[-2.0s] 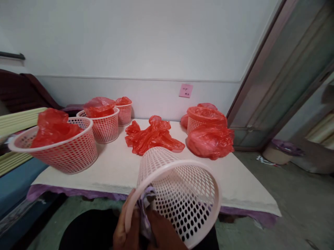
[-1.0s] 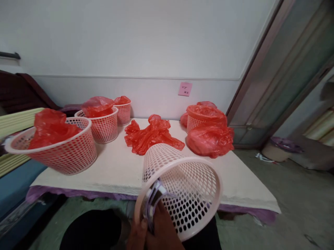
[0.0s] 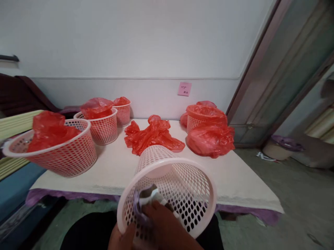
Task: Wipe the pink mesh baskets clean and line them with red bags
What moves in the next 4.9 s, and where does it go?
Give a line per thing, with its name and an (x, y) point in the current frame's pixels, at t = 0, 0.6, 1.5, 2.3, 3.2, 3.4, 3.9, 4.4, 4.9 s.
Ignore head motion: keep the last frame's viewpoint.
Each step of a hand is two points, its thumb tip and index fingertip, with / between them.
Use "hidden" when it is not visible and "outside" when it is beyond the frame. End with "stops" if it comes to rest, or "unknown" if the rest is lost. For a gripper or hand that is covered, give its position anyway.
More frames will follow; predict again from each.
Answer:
pink mesh basket: hidden (167, 190) hidden (172, 198) (173, 185) (169, 191) (175, 197) (173, 201) (174, 194)
striped cleaning cloth: (149, 201) (160, 209) (161, 199) (158, 210) (154, 200) (148, 205) (153, 204) (159, 216) (157, 217)
right hand: (150, 221)/(143, 212) (154, 229)/(149, 213) (166, 214)/(159, 210) (155, 198)/(150, 192) (153, 232)/(148, 209) (149, 230)/(141, 211) (153, 192)/(151, 185) (153, 203)/(148, 196) (161, 231)/(156, 217)

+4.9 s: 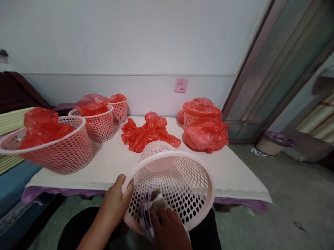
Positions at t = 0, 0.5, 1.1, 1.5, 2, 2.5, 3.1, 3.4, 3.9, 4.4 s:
pink mesh basket: (168, 187) (162, 178) (164, 178) (164, 184) (166, 191) (162, 190) (168, 180) (167, 182) (169, 188) (170, 190)
striped cleaning cloth: (152, 210) (151, 200) (143, 195) (155, 191) hidden hidden (148, 198) (147, 197) (148, 209) (158, 176)
left hand: (132, 181)/(131, 185) (134, 173)/(131, 178) (134, 191)/(134, 200) (133, 192)/(135, 199) (141, 205)/(136, 215) (129, 187)/(125, 196) (139, 179)/(133, 188) (129, 191)/(134, 188) (138, 198)/(139, 204) (142, 202)/(140, 210)
right hand: (156, 222)/(151, 210) (151, 215)/(147, 202) (138, 219)/(132, 201) (159, 205)/(153, 198) unknown

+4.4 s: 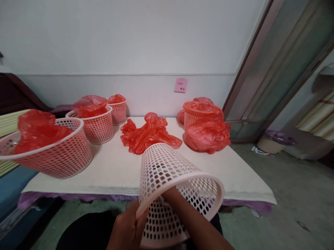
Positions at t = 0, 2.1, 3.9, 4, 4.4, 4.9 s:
striped cleaning cloth: (159, 179) (167, 170) hidden hidden (153, 178) (162, 175)
left hand: (144, 208)/(141, 218) (147, 194)/(144, 204) (137, 187)/(139, 195) (144, 193)/(145, 202) (133, 190)/(137, 187) (142, 194)/(142, 200)
right hand: (152, 176)/(154, 169) (165, 169)/(163, 165) unknown

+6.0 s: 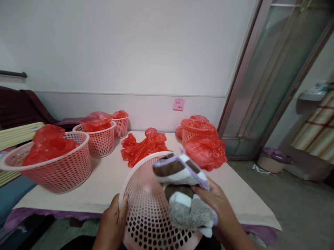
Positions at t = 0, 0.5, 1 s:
pink mesh basket: (161, 203) (165, 204) (169, 206)
striped cleaning cloth: (184, 191) (120, 194) (132, 182)
right hand: (191, 183)/(186, 175) (132, 201)/(127, 186) (143, 177)/(138, 165)

